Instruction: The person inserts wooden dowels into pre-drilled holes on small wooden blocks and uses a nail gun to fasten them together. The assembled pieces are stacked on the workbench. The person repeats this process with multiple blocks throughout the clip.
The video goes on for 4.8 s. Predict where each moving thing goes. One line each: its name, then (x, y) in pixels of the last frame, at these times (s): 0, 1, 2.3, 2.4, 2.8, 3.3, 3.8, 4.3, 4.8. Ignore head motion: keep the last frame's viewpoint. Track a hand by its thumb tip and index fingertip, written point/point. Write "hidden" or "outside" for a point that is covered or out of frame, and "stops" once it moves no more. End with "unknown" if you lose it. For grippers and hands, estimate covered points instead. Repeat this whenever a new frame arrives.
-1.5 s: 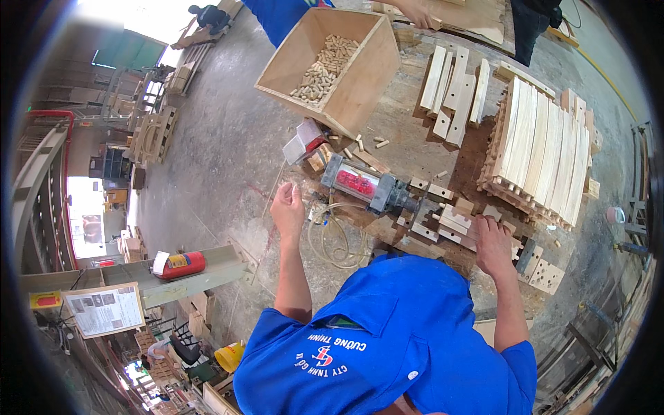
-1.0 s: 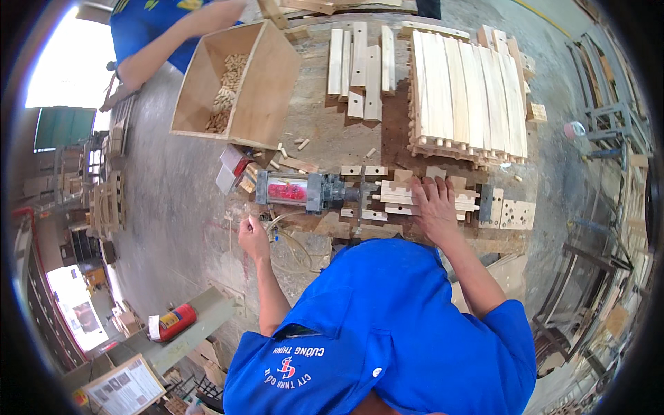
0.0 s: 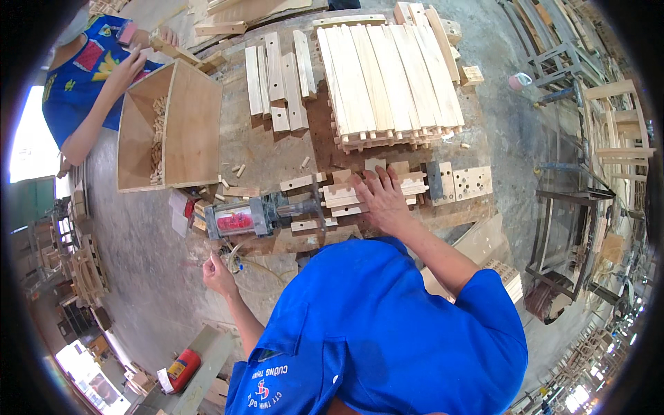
bundle of wooden slats with dowels: (372, 191) (369, 176) (374, 45) (375, 45) (374, 46) (308, 217) (237, 203) (283, 201) (292, 208)
small white glue bottle: hidden hidden hidden hidden hidden hidden hidden (358, 184) (311, 201)
left hand: (211, 250)/(217, 256) (216, 243)/(217, 250) (214, 241)/(216, 248) (215, 241)/(216, 249) (196, 233)/(187, 232) (286, 211)/(287, 175) (258, 231)/(243, 216) (288, 231)/(275, 212) (295, 228)/(281, 201)
right hand: (364, 209)/(355, 174) (383, 186)/(366, 163) (376, 16)/(355, 24) (378, 14)/(355, 22) (376, 17)/(342, 28) (293, 180)/(278, 223) (407, 175)/(413, 165) (366, 185)/(364, 174) (324, 193)/(310, 181)

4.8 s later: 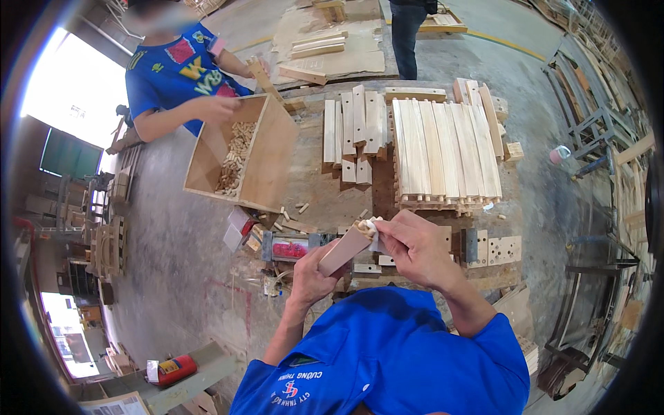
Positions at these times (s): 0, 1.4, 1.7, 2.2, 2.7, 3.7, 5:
bundle of wooden slats with dowels: (348, 248) (347, 243) (340, 241) (300, 231) (280, 229) (315, 218) (426, 102)
small white glue bottle: (377, 238) (403, 254) (482, 232) (502, 219) (489, 215) (480, 219) (480, 219)
left hand: (346, 266)/(340, 240) (345, 262)/(334, 246) (347, 267)/(337, 248) (321, 244)/(324, 233) (271, 209)/(287, 200) (341, 220)/(341, 192) (389, 191)/(376, 167)
right hand: (385, 236)/(376, 224) (412, 250)/(407, 244) (488, 231)/(488, 224) (505, 215)/(507, 209) (499, 207)/(503, 203) (374, 250)/(365, 228) (454, 124)/(440, 94)

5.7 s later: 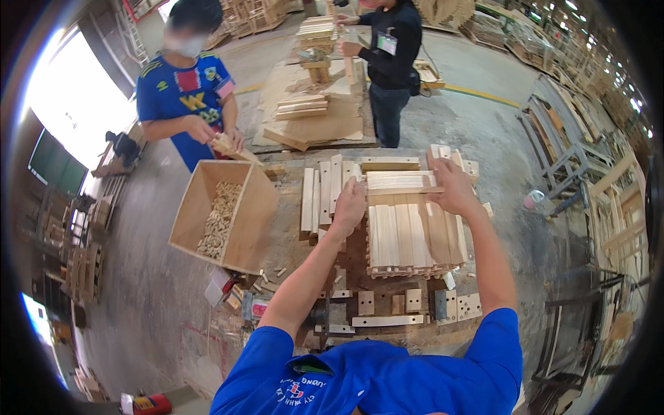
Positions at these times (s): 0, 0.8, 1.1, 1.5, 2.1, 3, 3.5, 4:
pair of drilled wooden slats: (310, 199) (310, 199) (310, 199) (303, 196) (301, 198) (315, 270) (289, 314) (271, 321)
left hand: (362, 183)/(355, 176) (360, 173)/(358, 171) (363, 176)/(356, 172) (309, 222)/(290, 212) (306, 230)/(286, 216) (318, 314)/(303, 295) (273, 342)/(257, 317) (268, 342)/(255, 320)
right hand: (428, 196)/(433, 159) (441, 189)/(450, 168) (446, 190)/(452, 167) (478, 228)/(482, 213) (480, 255)/(485, 242) (313, 302)/(318, 278) (285, 338)/(287, 315) (277, 347)/(269, 327)

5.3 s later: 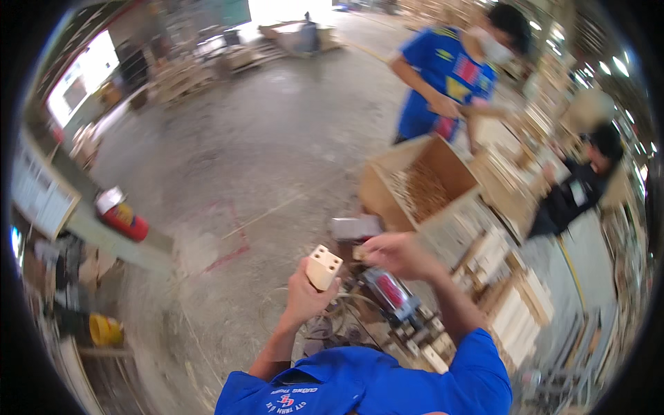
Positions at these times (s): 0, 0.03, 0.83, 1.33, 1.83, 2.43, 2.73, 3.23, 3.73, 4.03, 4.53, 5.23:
pair of drilled wooden slats: (323, 270) (316, 268) (308, 272) (305, 285) (308, 296) (312, 308) (325, 312) (328, 328) (334, 331) (340, 325) (341, 324) (341, 318)
handful of wooden dowels: hidden hidden hidden hidden (443, 187) (432, 190) (408, 226) (338, 315) hidden hidden hidden hidden
left hand: (341, 279)/(325, 260) (332, 279)/(316, 260) (317, 283)/(304, 265) (308, 301)/(292, 282) (315, 312)/(299, 290) (325, 322)/(310, 298) (333, 329)/(321, 303) (333, 344)/(327, 313) (341, 344)/(331, 316) (341, 337)/(333, 319) (344, 334)/(334, 317) (341, 332)/(333, 307)
right hand: (366, 272)/(361, 255) (379, 243)/(374, 230) (402, 190)/(404, 191) (393, 182)/(392, 185) (437, 161)/(432, 158) (438, 168)/(431, 165) (392, 236)/(390, 238) (344, 316)/(340, 310) (353, 318)/(350, 314) (353, 312)/(357, 309) (353, 307)/(357, 305) (358, 293)/(365, 298)

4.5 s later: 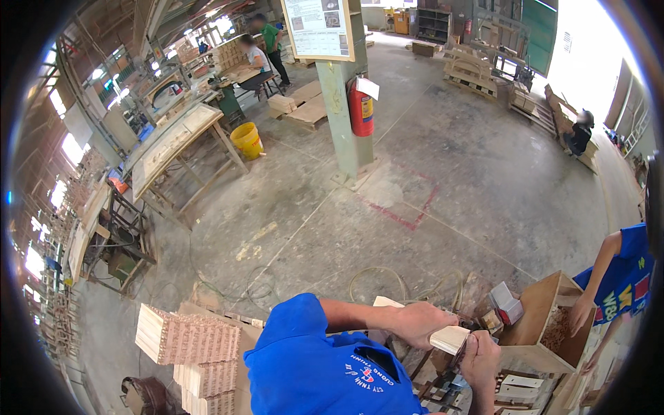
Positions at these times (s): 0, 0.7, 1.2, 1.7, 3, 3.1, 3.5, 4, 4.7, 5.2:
pair of drilled wooden slats: (447, 338) (448, 335) (462, 334) (478, 329) (481, 331) (470, 327) (454, 331) (451, 337) (463, 338) (454, 326)
handful of wooden dowels: hidden hidden hidden hidden hidden hidden (492, 339) (477, 339) hidden hidden
left hand: (439, 346)/(449, 330) (435, 343)/(453, 324) (450, 350)/(467, 332) (469, 347)/(485, 327) (465, 345)/(485, 325) (457, 342)/(478, 322) (440, 348)/(461, 332) (437, 350)/(460, 336) (446, 349)/(468, 335) (438, 341)/(456, 324)
right hand: (471, 337)/(471, 339) (478, 334)/(472, 342) (486, 352)/(482, 356) (493, 339)/(487, 348) (479, 352)/(475, 352) (485, 353)/(483, 352) (493, 344)/(495, 337) (479, 347)/(485, 339) (495, 344)/(493, 345) (470, 354)/(469, 344)

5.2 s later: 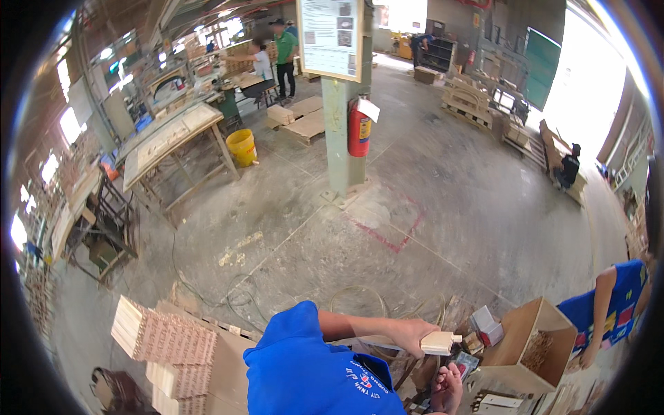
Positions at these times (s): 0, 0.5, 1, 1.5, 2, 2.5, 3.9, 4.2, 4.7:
pair of drilled wooden slats: (436, 343) (434, 336) (418, 334) (414, 344) (422, 354) (427, 347) (430, 353) (447, 354) (447, 353)
handful of wooden dowels: hidden hidden hidden (437, 361) (441, 370) (467, 373) (448, 364) hidden hidden
left hand: (420, 357)/(438, 342) (418, 356)/(437, 336) (404, 352)/(419, 332) (402, 359)/(420, 339) (408, 365)/(432, 348) (415, 361)/(432, 344) (416, 368)/(436, 353) (430, 369)/(454, 353) (430, 366)/(451, 351)
right hand: (451, 370)/(450, 361) (464, 349)/(456, 348) (450, 347)/(448, 343) (440, 364)/(441, 360) (441, 372)/(443, 369) (463, 372)/(463, 364) (453, 370)/(455, 365) (467, 369)/(468, 369) (465, 367)/(466, 369)

